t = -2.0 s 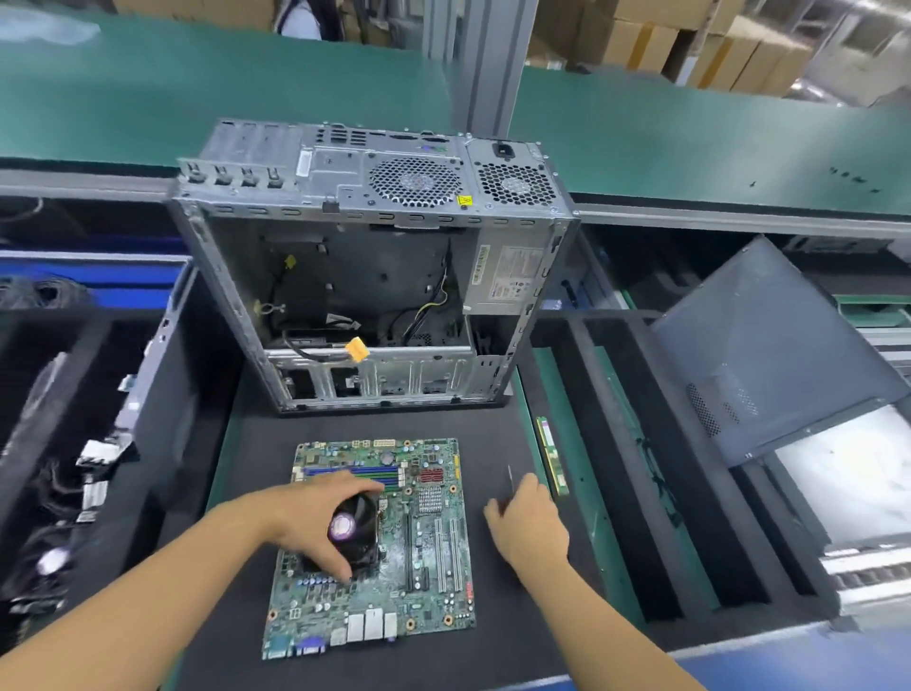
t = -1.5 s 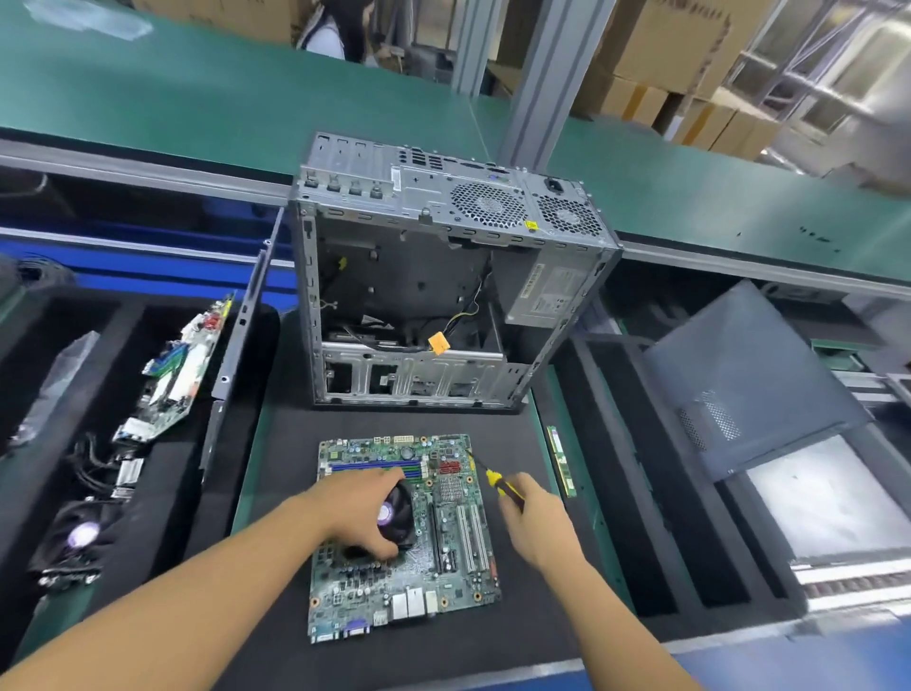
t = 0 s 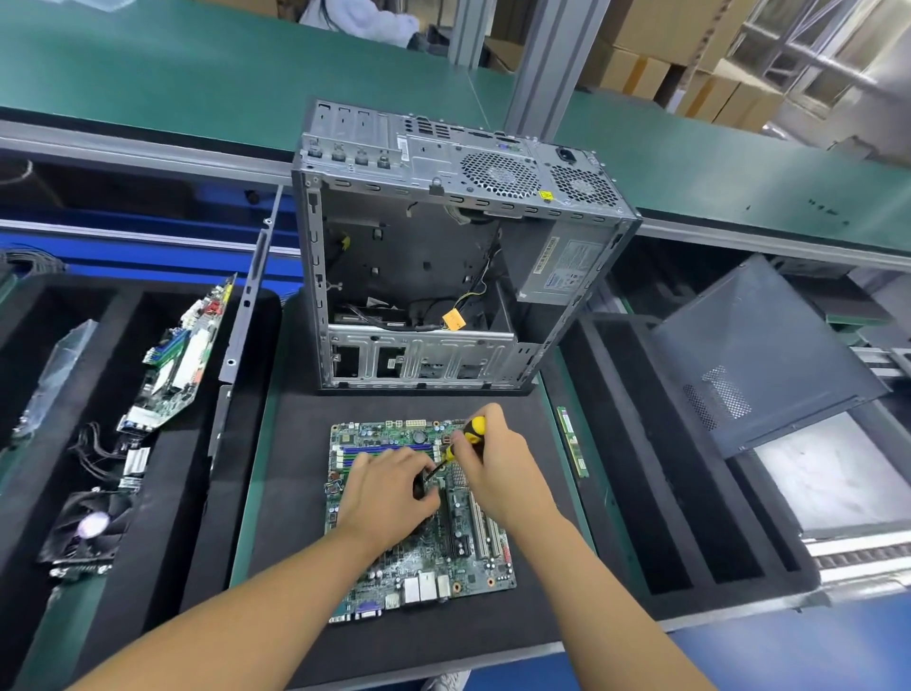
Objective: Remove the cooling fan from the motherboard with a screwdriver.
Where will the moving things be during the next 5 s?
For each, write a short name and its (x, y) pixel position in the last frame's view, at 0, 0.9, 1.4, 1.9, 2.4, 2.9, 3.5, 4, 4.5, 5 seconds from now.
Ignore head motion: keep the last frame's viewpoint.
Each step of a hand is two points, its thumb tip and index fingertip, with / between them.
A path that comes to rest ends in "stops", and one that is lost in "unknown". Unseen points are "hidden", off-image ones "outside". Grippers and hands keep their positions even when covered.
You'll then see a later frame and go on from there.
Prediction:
yellow and black screwdriver: (454, 450) (449, 441) (446, 433) (438, 446) (444, 449) (439, 446) (441, 449) (435, 455) (445, 449) (439, 446)
left hand: (437, 480)/(431, 467) (435, 475)/(432, 462) (434, 463)/(438, 461) (434, 464)/(436, 464) (439, 467)/(429, 470) (442, 466)/(421, 469) (442, 464)/(437, 461) (444, 464)/(434, 465) (457, 455)/(461, 460) (445, 453)/(457, 457)
right hand: (454, 431)/(474, 438) (439, 432)/(465, 429) (425, 429)/(453, 429) (440, 411)/(455, 411) (441, 427)/(465, 423) (454, 429)/(446, 422) (460, 432)/(453, 427) (448, 430)/(432, 415) (434, 415)/(455, 400) (439, 444)/(438, 427)

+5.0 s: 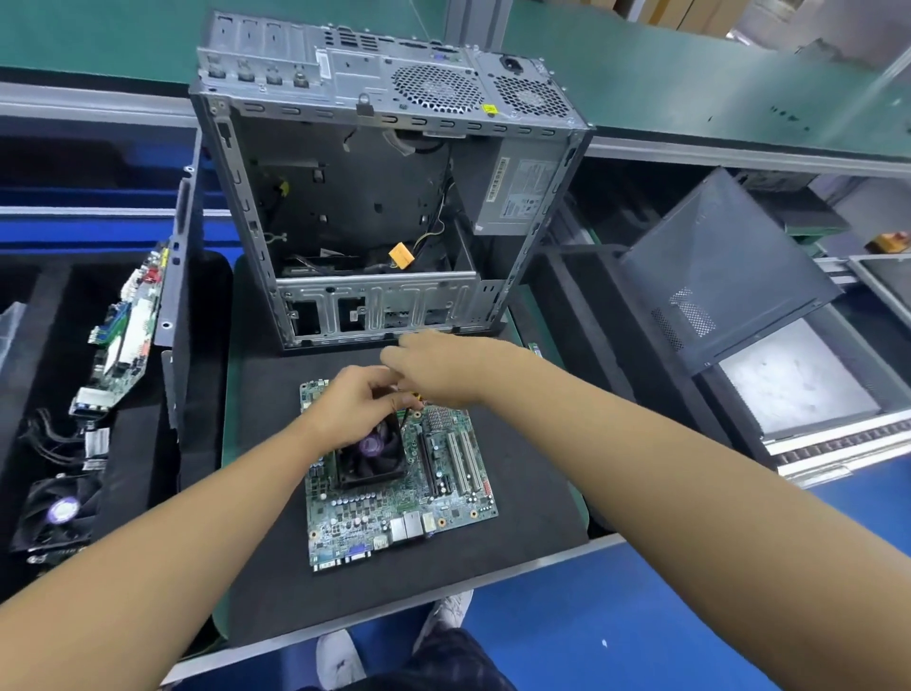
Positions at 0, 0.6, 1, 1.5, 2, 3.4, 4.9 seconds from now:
yellow and black screwdriver: (406, 389) (407, 389) (408, 389) (410, 388) (412, 387) hidden (421, 414)
left hand: (414, 397)/(425, 398) (428, 396)/(418, 393) (422, 397)/(426, 408) (425, 391)/(437, 393) (419, 394)/(419, 394) (419, 394)/(417, 413) (443, 436)/(442, 435)
right hand: (404, 388)/(402, 371) (424, 387)/(404, 370) (418, 377)/(413, 370) (410, 369)/(431, 366) (396, 356)/(421, 367) (406, 360)/(415, 371) (419, 404)/(430, 398)

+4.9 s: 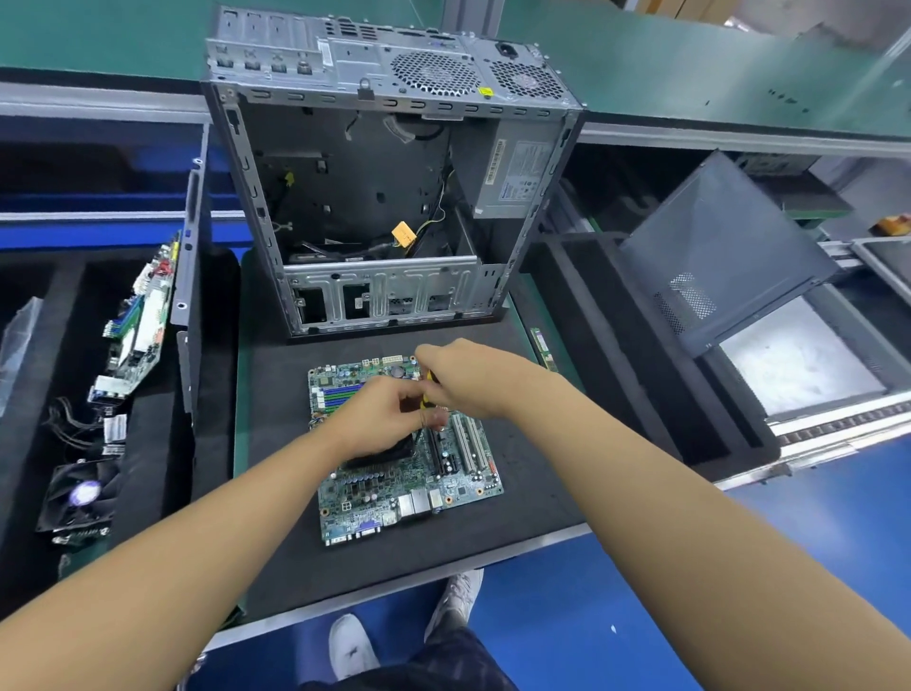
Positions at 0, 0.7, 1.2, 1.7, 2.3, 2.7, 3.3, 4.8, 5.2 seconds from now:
yellow and black screwdriver: (427, 390) (428, 384) (425, 392) (428, 399) (427, 406) (427, 397) (425, 402) (414, 399) (410, 403)
left hand: (449, 412)/(447, 412) (450, 403)/(450, 404) (450, 412)/(455, 413) (441, 414)/(437, 423) (440, 407)/(445, 415) (436, 417)/(457, 412) (437, 413)/(440, 404) (430, 408)/(430, 421) (427, 420)/(427, 427)
right hand: (424, 381)/(435, 376) (424, 375)/(437, 370) (418, 386)/(436, 379) (430, 403)/(426, 390) (421, 353)/(459, 378) (417, 387)/(438, 380) (432, 365)/(441, 375) (402, 338)/(402, 363) (403, 345)/(425, 396)

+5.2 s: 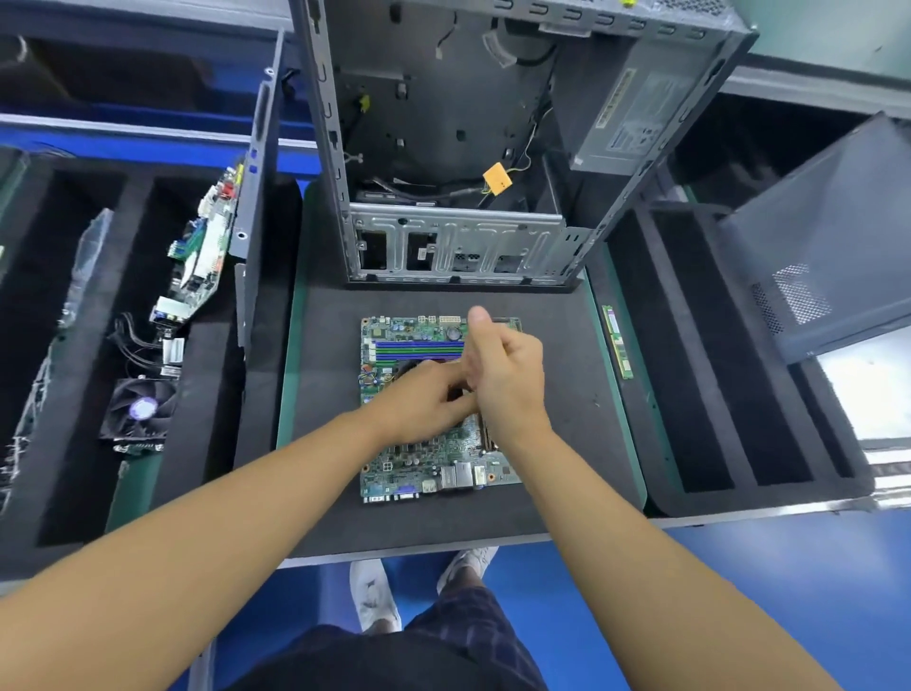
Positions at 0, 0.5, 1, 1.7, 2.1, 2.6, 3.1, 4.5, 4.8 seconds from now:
yellow and black screwdriver: (472, 375) (466, 379) (479, 388) (486, 370) (490, 359) (469, 380) hidden (387, 327) (381, 339)
left hand: (485, 396)/(485, 403) (476, 401)/(477, 401) (480, 403)/(473, 406) (465, 390)/(464, 404) (473, 393)/(467, 411) (478, 404)/(461, 413) (468, 393)/(464, 416) (379, 392)/(390, 373) (380, 384)/(388, 374)
right hand: (473, 311)/(491, 371) (443, 317)/(449, 346) (464, 306)/(492, 360) (458, 309)/(472, 373) (490, 309)/(479, 336) (450, 308)/(488, 353) (464, 304)/(479, 366) (381, 249)/(410, 298) (381, 266)/(408, 310)

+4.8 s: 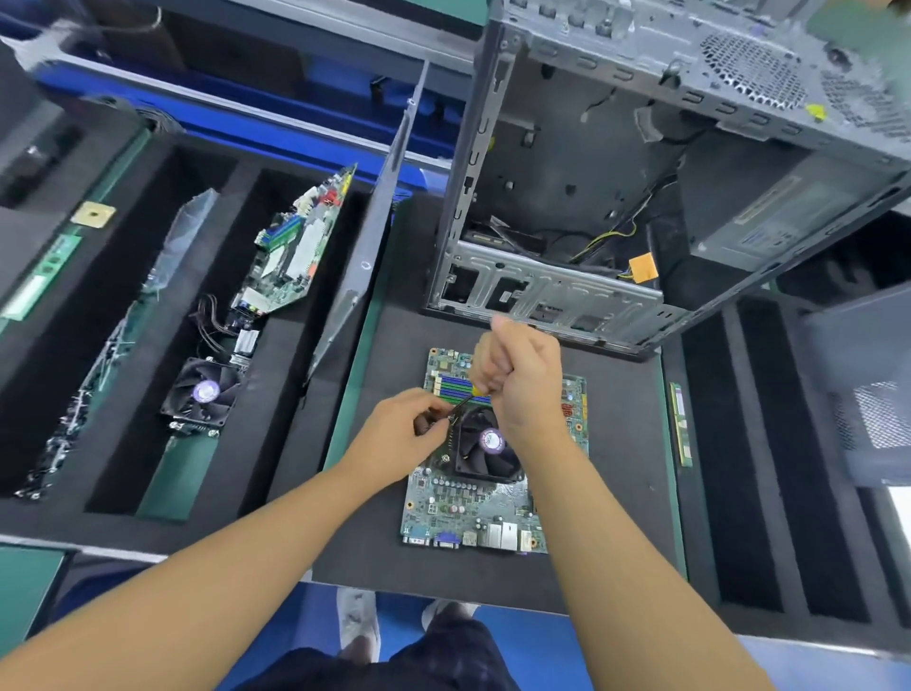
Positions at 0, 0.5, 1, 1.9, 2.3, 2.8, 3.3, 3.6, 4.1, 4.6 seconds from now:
yellow and black screwdriver: (474, 393) (476, 398) (460, 384) (455, 391) (453, 395) (456, 389) (459, 384) (462, 389) (458, 387) (453, 385)
left hand: (443, 423)/(452, 415) (447, 419)/(454, 416) (447, 411)/(457, 411) (433, 391)/(420, 407) (461, 407)/(458, 403) (447, 397)/(428, 419) (460, 396)/(466, 402) (463, 401)/(466, 403) (452, 392)/(460, 380) (455, 391)/(440, 408)
right hand: (490, 320)/(508, 371) (486, 327)/(504, 381) (477, 313)/(468, 359) (464, 310)/(456, 362) (445, 299)/(467, 357) (472, 306)/(466, 368) (451, 308)/(446, 342) (468, 297)/(480, 364) (468, 308)/(462, 361) (453, 315)/(445, 351)

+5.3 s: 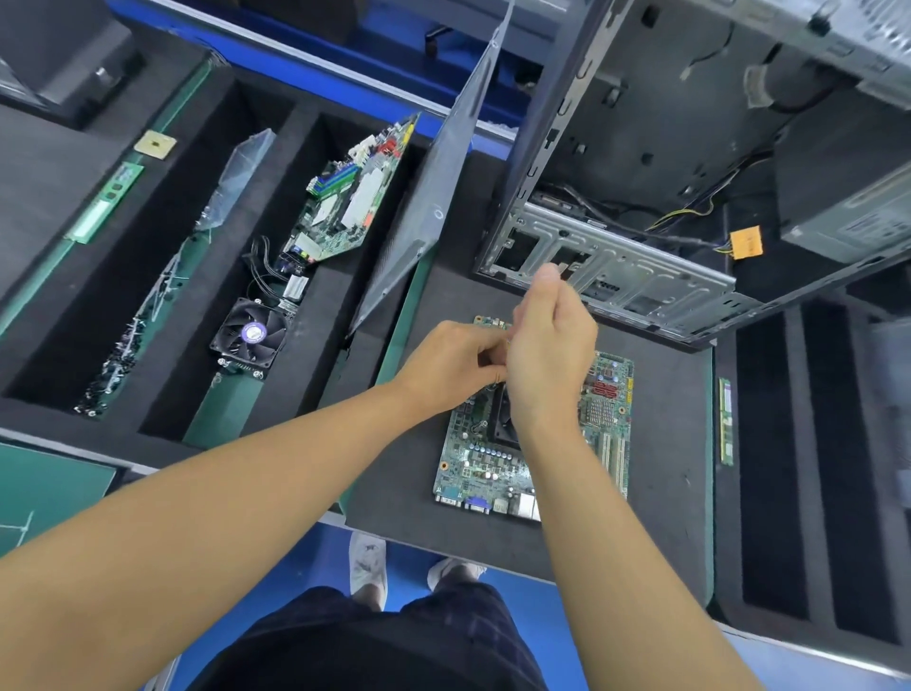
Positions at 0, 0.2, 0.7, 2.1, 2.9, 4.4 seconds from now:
yellow and black screwdriver: (503, 362) (501, 366) hidden hidden (524, 356) (533, 416)
left hand: (499, 360)/(490, 368) (513, 373)/(489, 371) (510, 359)/(495, 373) (500, 359)/(479, 370) (477, 371)/(480, 369) (488, 439)/(487, 417)
right hand: (548, 272)/(524, 328) (497, 272)/(527, 339) (548, 275)/(524, 325) (503, 280)/(520, 349) (517, 260)/(545, 320) (568, 326)/(571, 395)

